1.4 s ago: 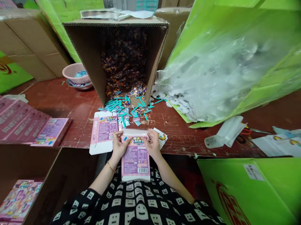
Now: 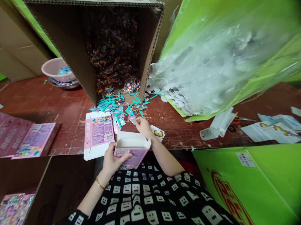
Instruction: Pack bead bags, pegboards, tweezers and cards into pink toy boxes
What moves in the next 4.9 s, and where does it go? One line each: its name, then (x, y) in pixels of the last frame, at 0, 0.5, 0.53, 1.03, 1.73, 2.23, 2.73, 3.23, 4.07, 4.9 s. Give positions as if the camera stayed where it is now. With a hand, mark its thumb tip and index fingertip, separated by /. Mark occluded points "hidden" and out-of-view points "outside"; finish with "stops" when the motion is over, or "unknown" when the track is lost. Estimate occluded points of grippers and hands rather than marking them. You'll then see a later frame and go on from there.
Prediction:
pink toy box: (132, 153) (122, 152) (122, 151) (101, 142) (98, 143) stops
small pink packet: (133, 119) (127, 120) (123, 129) hidden hidden hidden hidden hidden hidden hidden
bag of colorful beads: (132, 86) (132, 86) (132, 86) (132, 86) (120, 105) (134, 139) (133, 137) (134, 136) (136, 145) (132, 145)
pattern card: hidden hidden hidden hidden hidden (156, 135) (157, 127) (157, 129) (133, 135) (129, 134)
white pegboard: hidden hidden hidden hidden hidden hidden hidden hidden (163, 96) (173, 103)
left hand: (130, 155)/(120, 147) (120, 144)/(113, 142) (119, 143)/(112, 141) (97, 133)/(84, 128) (113, 133)/(116, 127) (135, 138)/(134, 136) (133, 135)/(133, 133) (131, 135)/(133, 133) (131, 136)/(132, 134) (129, 136)/(128, 133)
right hand: (131, 124)/(133, 126) (129, 124)/(128, 124) (127, 126)/(125, 127) (119, 106)/(117, 107) (124, 114)/(127, 115) (154, 128)/(157, 129) (159, 120)/(158, 122) (155, 122)/(156, 125) (161, 100)/(157, 96) (177, 106)/(174, 105)

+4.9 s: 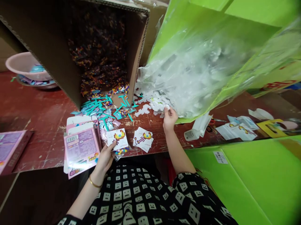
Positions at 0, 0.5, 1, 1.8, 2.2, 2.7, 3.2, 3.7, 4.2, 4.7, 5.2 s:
pink toy box: (82, 150) (82, 150) (82, 150) (82, 150) (82, 150) (83, 148) (88, 154) (115, 163) (122, 169) (125, 174) (130, 177)
bag of colorful beads: (120, 151) (114, 151) (107, 150) (114, 147) (110, 152) (87, 123) (83, 131) hidden hidden hidden hidden
pattern card: (117, 139) (116, 137) (104, 142) (114, 136) (109, 138) (88, 120) (81, 129) (105, 139) hidden hidden hidden
white pegboard: (161, 106) (111, 140) (97, 141) (106, 136) (102, 136) (81, 106) (72, 131) (102, 137) hidden hidden hidden
teal plastic tweezers: hidden hidden (130, 115) (116, 127) (109, 137) (86, 114) (84, 125) (112, 140) hidden hidden hidden
left hand: (117, 142)/(117, 138) (115, 143)/(114, 139) (99, 141)/(97, 138) (109, 134)/(109, 131) (112, 142)/(108, 136) (82, 140)/(63, 135) (87, 149)/(76, 144) (109, 154)/(103, 151) (115, 154)/(108, 146) (114, 152)/(106, 146) (123, 156)/(118, 154)
right hand: (165, 110)/(162, 108) (118, 167)/(114, 158) (131, 119)/(131, 115) (124, 137)/(122, 129) (113, 141)/(113, 130) (80, 112)/(86, 108) (75, 134)/(78, 130) (109, 138)/(109, 136) (132, 152)/(133, 136) (128, 156)/(132, 143) (135, 158)/(130, 150)

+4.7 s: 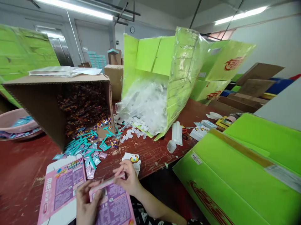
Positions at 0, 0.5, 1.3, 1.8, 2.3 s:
pink toy box: (113, 205) (117, 204) (39, 201) outside outside
left hand: (100, 185)/(92, 182) (109, 185)/(105, 187) (15, 217)/(13, 213) outside (55, 198)/(50, 186)
right hand: (113, 181)/(117, 168) (119, 180)/(115, 176) (117, 160)/(114, 151) (116, 177)/(116, 173) (134, 162)/(134, 156)

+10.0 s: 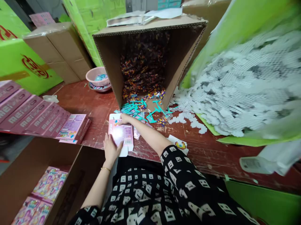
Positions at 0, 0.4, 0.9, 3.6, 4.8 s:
pink toy box: (122, 134) (137, 143) (159, 173) hidden (131, 107)
left hand: (122, 141)/(110, 133) (132, 151)/(133, 147) (153, 145)/(148, 145) unknown
right hand: (117, 124)/(119, 121) (140, 124)/(139, 115) (164, 149)/(166, 153) unknown

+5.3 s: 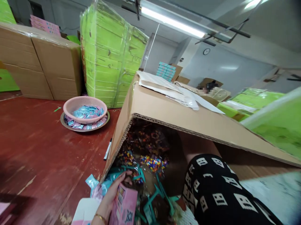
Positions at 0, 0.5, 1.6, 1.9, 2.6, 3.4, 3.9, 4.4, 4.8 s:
pink toy box: (124, 206) outside outside outside outside outside hidden hidden outside
pile of bead bags: hidden (143, 137) (141, 149) (140, 153) (151, 167) (159, 184) stops
left hand: (125, 173)/(130, 171) (123, 172)/(126, 170) (127, 175)/(134, 172) (128, 175)/(134, 172) (130, 184)/(132, 182) outside unknown

